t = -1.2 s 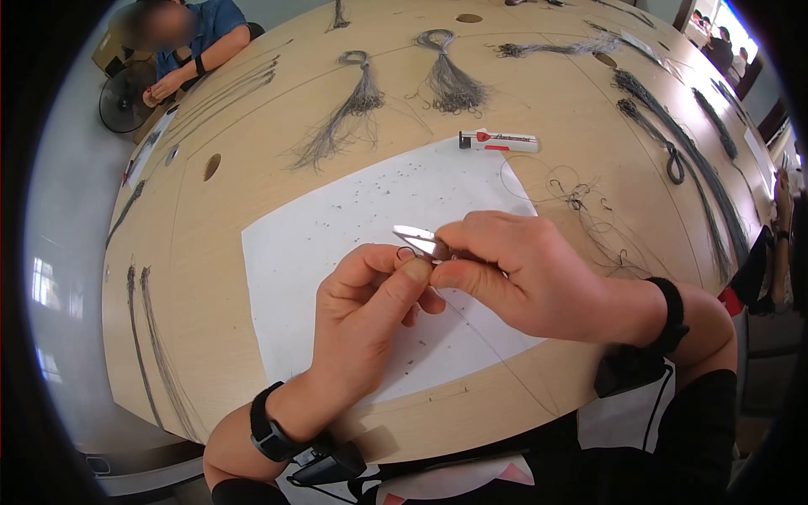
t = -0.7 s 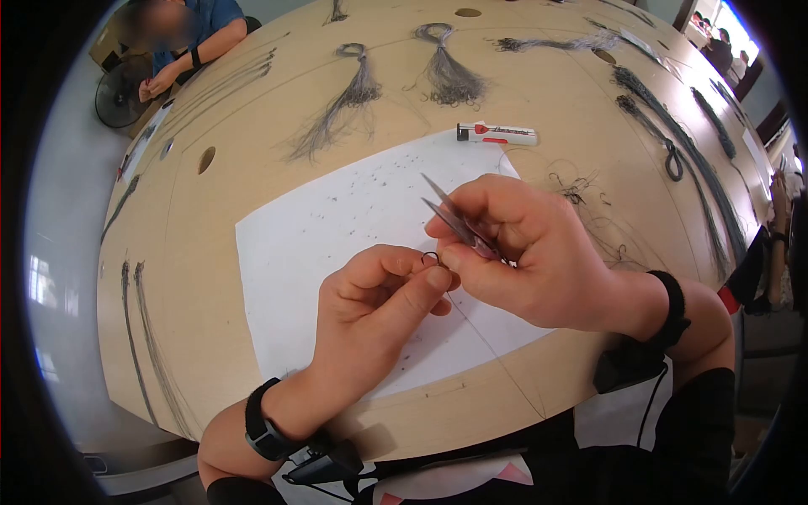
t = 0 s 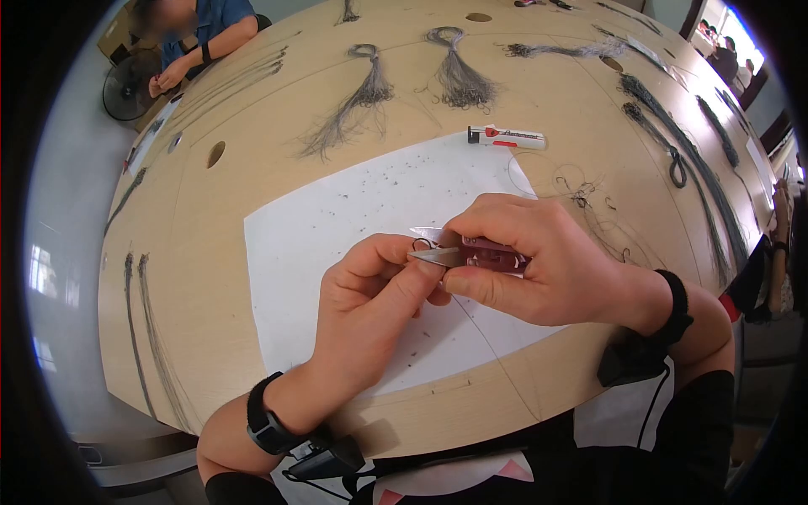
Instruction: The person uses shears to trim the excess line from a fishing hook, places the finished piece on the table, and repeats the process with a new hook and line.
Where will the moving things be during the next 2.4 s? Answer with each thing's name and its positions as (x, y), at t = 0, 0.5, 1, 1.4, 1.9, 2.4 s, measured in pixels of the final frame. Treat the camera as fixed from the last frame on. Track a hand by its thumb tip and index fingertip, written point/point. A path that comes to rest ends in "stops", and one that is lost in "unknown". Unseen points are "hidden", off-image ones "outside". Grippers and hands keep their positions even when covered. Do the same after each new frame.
red-handled thread snips: (465, 254) (459, 251) (477, 229) (485, 241) (467, 252) (485, 227)
fishing hook with line: (425, 245) (425, 245) (443, 254) (441, 254) (425, 245) (445, 254)
left hand: (425, 264)/(432, 252) (427, 263)/(434, 251) (441, 275)/(443, 267) (442, 276)/(446, 270) (424, 263)/(428, 259) (443, 276)/(446, 270)
right hand: (461, 286)/(461, 247) (458, 281)/(454, 249) (468, 260)/(459, 226) (472, 259)/(462, 234) (468, 280)/(462, 240) (474, 259)/(457, 218)

